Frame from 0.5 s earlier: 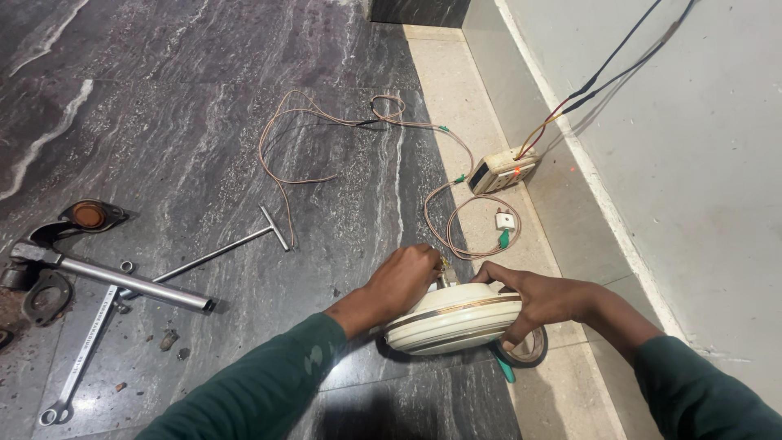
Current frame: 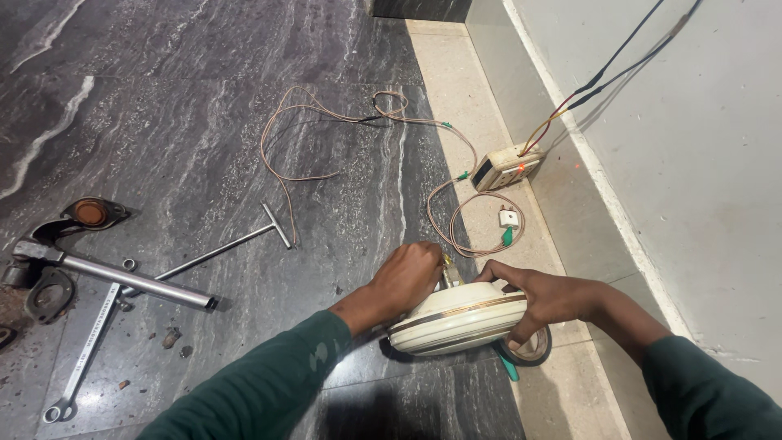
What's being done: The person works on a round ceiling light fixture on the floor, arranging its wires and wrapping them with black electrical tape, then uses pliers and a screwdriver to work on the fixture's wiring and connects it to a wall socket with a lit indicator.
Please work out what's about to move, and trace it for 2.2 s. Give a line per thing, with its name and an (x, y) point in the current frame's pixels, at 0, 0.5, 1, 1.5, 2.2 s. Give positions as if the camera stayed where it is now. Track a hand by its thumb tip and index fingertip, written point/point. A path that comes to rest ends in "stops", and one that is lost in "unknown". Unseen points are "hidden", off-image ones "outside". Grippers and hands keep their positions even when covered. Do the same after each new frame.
round cream ceiling fixture with gold bands: (457, 319) (456, 323) (452, 323) (434, 327) (445, 315)
right hand: (516, 345)/(481, 294) (516, 351)/(479, 296) (509, 355)/(471, 296) (477, 363)/(452, 308) (469, 341)/(461, 295)

